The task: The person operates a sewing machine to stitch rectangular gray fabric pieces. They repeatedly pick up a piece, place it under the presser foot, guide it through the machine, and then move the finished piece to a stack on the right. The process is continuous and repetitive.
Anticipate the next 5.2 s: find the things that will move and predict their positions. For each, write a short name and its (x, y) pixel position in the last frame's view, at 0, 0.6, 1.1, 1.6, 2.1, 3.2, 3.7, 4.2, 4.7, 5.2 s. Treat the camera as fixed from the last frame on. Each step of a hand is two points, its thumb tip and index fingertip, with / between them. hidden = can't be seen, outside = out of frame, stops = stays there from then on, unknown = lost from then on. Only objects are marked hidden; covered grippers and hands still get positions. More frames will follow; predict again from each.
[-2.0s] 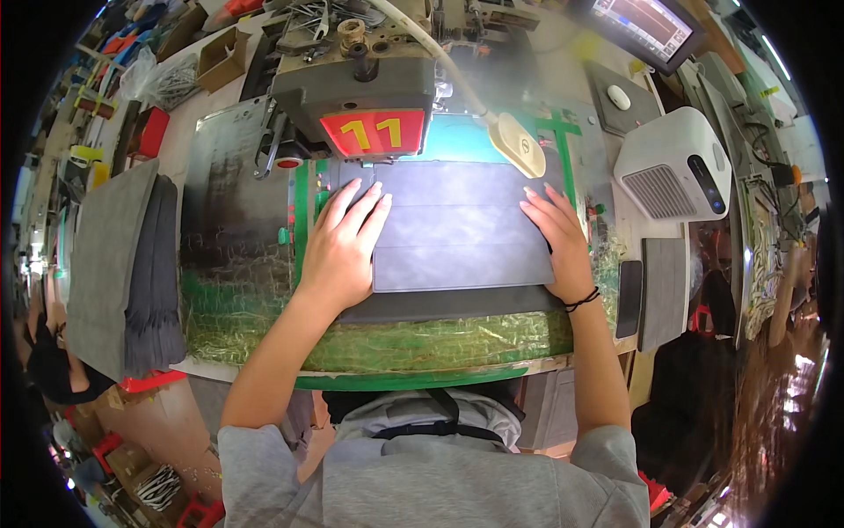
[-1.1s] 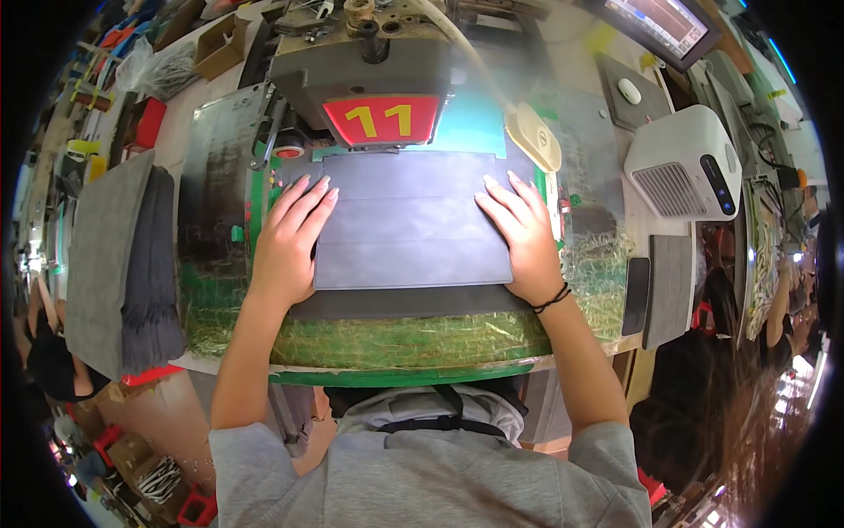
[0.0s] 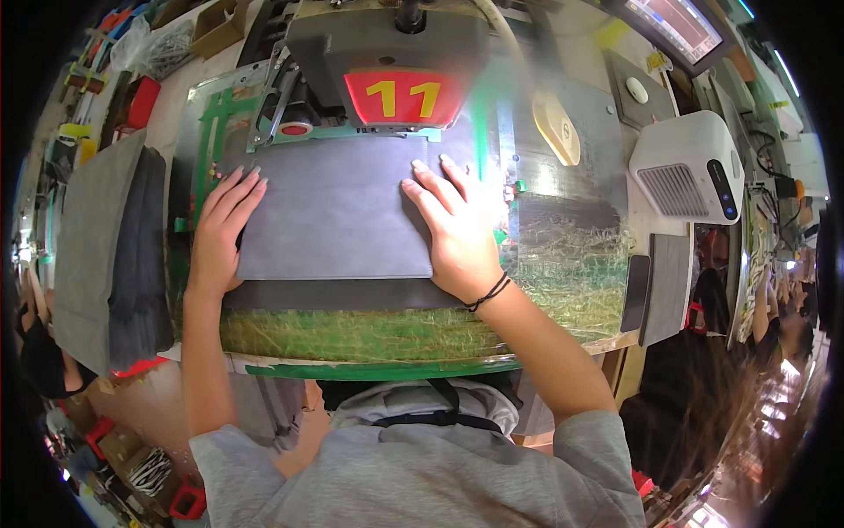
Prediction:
gray fabric cover with stitched panel: (338, 219) (340, 215) (368, 214) (402, 214) (438, 214) (460, 225) (461, 233) (472, 242) (530, 366) (547, 386)
left hand: (244, 217)/(262, 181) (250, 220)/(262, 178) (275, 216)/(295, 175) (300, 220)/(330, 174) (330, 220)/(363, 173) (365, 214)/(395, 171) (365, 236)/(381, 192) (380, 342)/(382, 323) (440, 460)/(451, 434) (451, 428)/(454, 415)
right hand: (438, 223)/(410, 183) (436, 219)/(413, 182) (476, 219)/(452, 183) (506, 215)/(483, 184) (535, 215)/(514, 186) (550, 216)/(543, 188) (578, 220)/(571, 200) (601, 335)/(580, 333) (556, 403)/(568, 376) (529, 424)/(533, 425)

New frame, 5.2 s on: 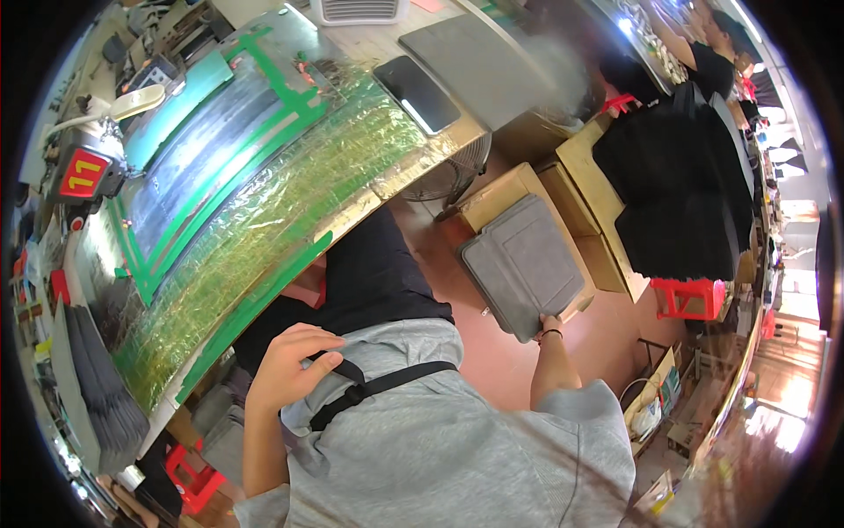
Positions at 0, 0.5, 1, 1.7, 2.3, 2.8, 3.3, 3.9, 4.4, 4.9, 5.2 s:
gray fabric cover with stitched panel: (524, 267) (498, 264) stops
large gray fabric panel: (71, 383) (71, 383) (77, 386) (91, 367) (204, 279) (244, 192) (240, 177) (237, 177) (247, 157) (256, 146) (268, 146)
left hand: (341, 359)/(341, 345) (250, 350)/(245, 336) (106, 453)/(102, 456) (90, 429)/(87, 431) (261, 287)/(250, 265) (182, 254)/(165, 238) (174, 234)/(160, 222) (172, 226)/(161, 217) (172, 214)/(159, 219) (124, 477)/(123, 469) (133, 474)/(136, 470)
right hand: (541, 315)/(549, 313) (531, 214)/(537, 202) (449, 137)/(458, 105) (463, 138)/(466, 114) (312, 258)/(300, 227) (346, 161)/(347, 129) (325, 126)/(329, 90) (315, 122)/(314, 88) (339, 100)/(336, 83) (267, 167)/(262, 150) (274, 174)/(271, 148)

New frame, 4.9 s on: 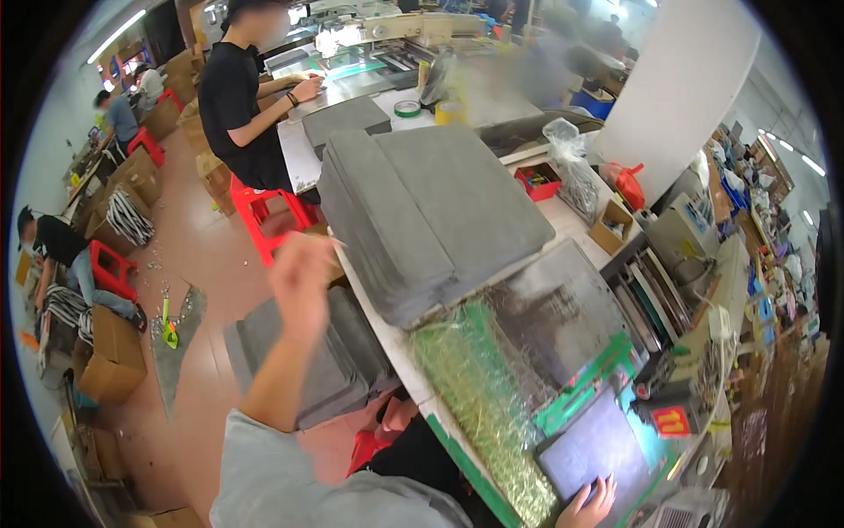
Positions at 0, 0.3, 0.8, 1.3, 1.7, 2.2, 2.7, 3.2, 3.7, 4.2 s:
large gray fabric panel: (596, 455) (594, 465) (602, 466) (598, 461) (604, 454) (593, 468) (587, 464) (577, 479) stops
stack of small gray fabric panels: (346, 121) (346, 121) (345, 146) (317, 173) (292, 198) (264, 174) (351, 124) hidden outside outside
left hand: (327, 250)/(337, 250) (295, 168)/(298, 173) (322, 150)/(299, 165) (294, 187)/(271, 197) (272, 217)/(278, 232) (241, 195)/(233, 195) (252, 168)/(239, 125) outside outside outside
right hand: (584, 484)/(596, 477) (579, 494)/(596, 485) (585, 458)/(605, 446) (583, 449)/(605, 435) (582, 448)/(606, 433) (577, 484)/(591, 475) (540, 494)/(550, 493) outside outside outside

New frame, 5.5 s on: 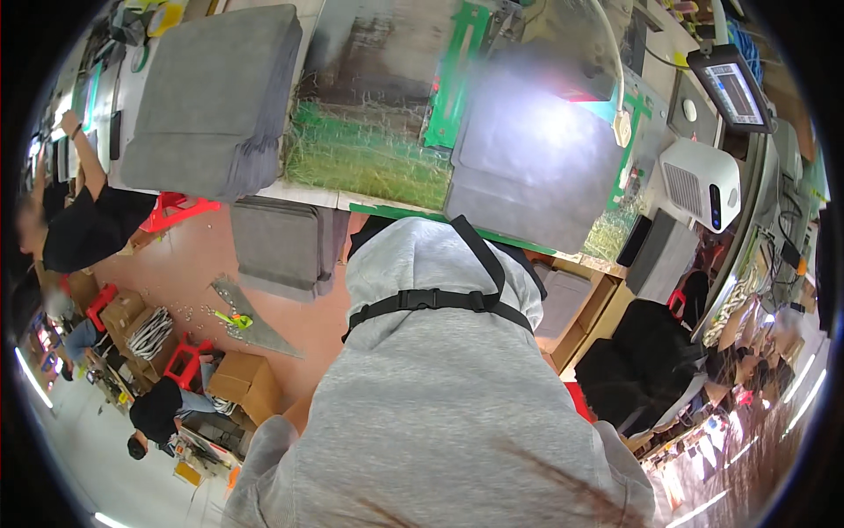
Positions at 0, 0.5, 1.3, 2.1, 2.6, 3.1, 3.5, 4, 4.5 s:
large gray fabric panel: (534, 161) (534, 161) (534, 161) (534, 161) (534, 161) (534, 161) (536, 156) (544, 134) (538, 138)
left hand: (366, 335)/(368, 341) (376, 322)/(378, 329) (382, 258)/(385, 258) (360, 281)/(368, 281) (373, 260)/(363, 267) (429, 236)/(425, 229) (469, 212)/(489, 198) (494, 138)/(504, 123) (505, 130)/(510, 114)
right hand: (565, 375)/(562, 373) (569, 376)/(566, 375) (552, 277)/(550, 278) (517, 255)/(519, 253) (490, 225)/(493, 215) (504, 223)/(507, 212) (590, 276)/(594, 271) (649, 271)/(656, 264) (658, 292)/(667, 284)

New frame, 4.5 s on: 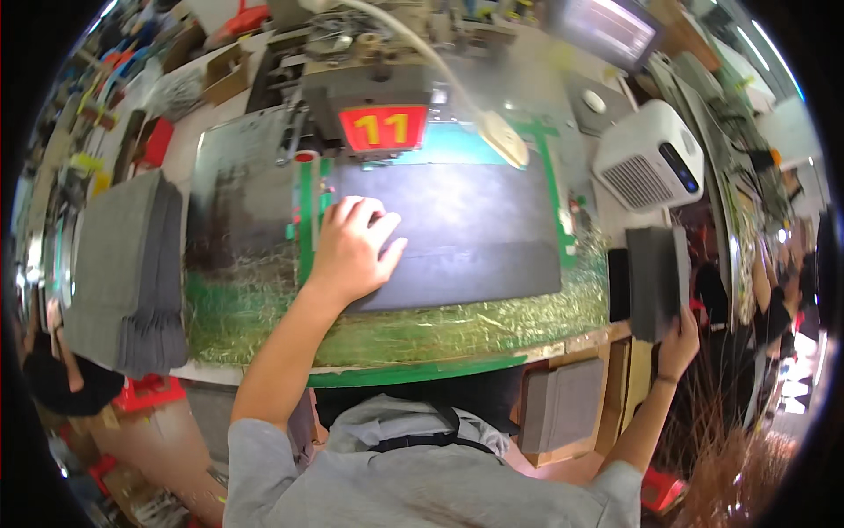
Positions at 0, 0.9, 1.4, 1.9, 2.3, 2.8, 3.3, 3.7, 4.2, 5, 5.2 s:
large gray fabric panel: (448, 235) (436, 245) (435, 244) (447, 247) (446, 249) (444, 244) (424, 246) (400, 246) (370, 248) (329, 251) (321, 250)
small gray fabric panel: (653, 281) (450, 223) (448, 223) (455, 228) (454, 230) (453, 226) (432, 228) (405, 229) (373, 231) (330, 235) (322, 235)
left hand: (398, 243)/(394, 221) (368, 239)/(388, 202) (366, 238)/(383, 201) (361, 236)/(379, 202) (349, 240)/(379, 198) (356, 243)/(386, 200) (332, 245)/(361, 203) (310, 248)/(336, 206) (299, 247)/(305, 210) (256, 250)/(268, 214) (251, 247)/(263, 214)
right hand: (677, 320)/(681, 303) (540, 267)/(512, 233) (537, 266)/(510, 232) (540, 237)/(512, 209) (531, 227)/(505, 199) (529, 234)/(509, 200) (506, 236)/(488, 200) (489, 237)/(465, 199) (460, 236)/(436, 202) (419, 241)/(389, 202) (408, 240)/(384, 203)

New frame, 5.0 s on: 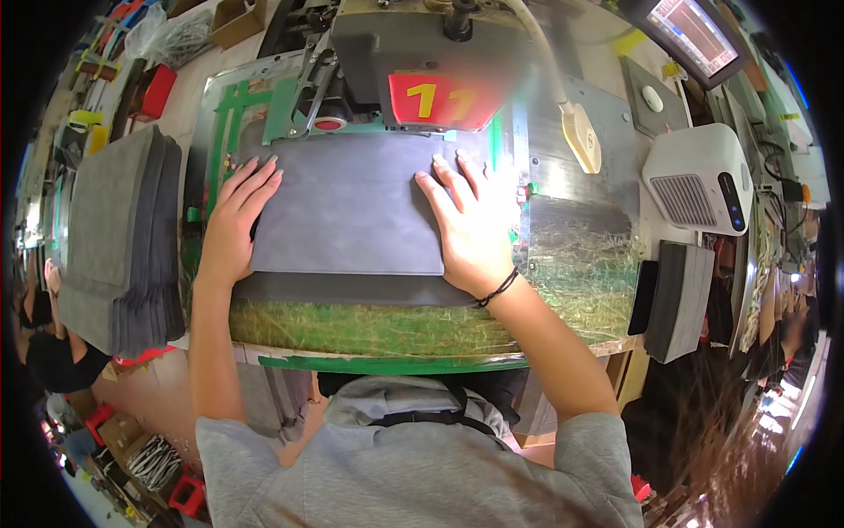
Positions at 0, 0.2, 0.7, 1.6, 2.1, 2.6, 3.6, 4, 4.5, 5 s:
large gray fabric panel: (346, 218) (336, 216) (370, 214) (430, 215) (464, 220) (493, 221) (481, 215) (492, 241) (524, 360) (556, 385)
small gray fabric panel: (350, 203) (340, 202) (377, 201) (439, 202) (474, 206) (505, 206) (496, 193) (509, 218) hidden hidden
left hand: (262, 213)/(279, 173) (256, 209)/(272, 172) (278, 206)/(301, 169) (326, 208)/(362, 167) (363, 209)/(396, 167) (401, 209)/(431, 167) (394, 248)/(398, 205) (401, 336)/(403, 313) (395, 417)/(390, 395) (343, 394)/(327, 395)
right hand: (450, 220)/(423, 173) (438, 218)/(416, 173) (476, 218)/(451, 175) (527, 217)/(510, 182) (558, 218)/(539, 187) (573, 223)/(569, 189) (605, 240)/(595, 222) (595, 341)/(579, 340) (562, 409)/(577, 387) (554, 421)/(554, 424)

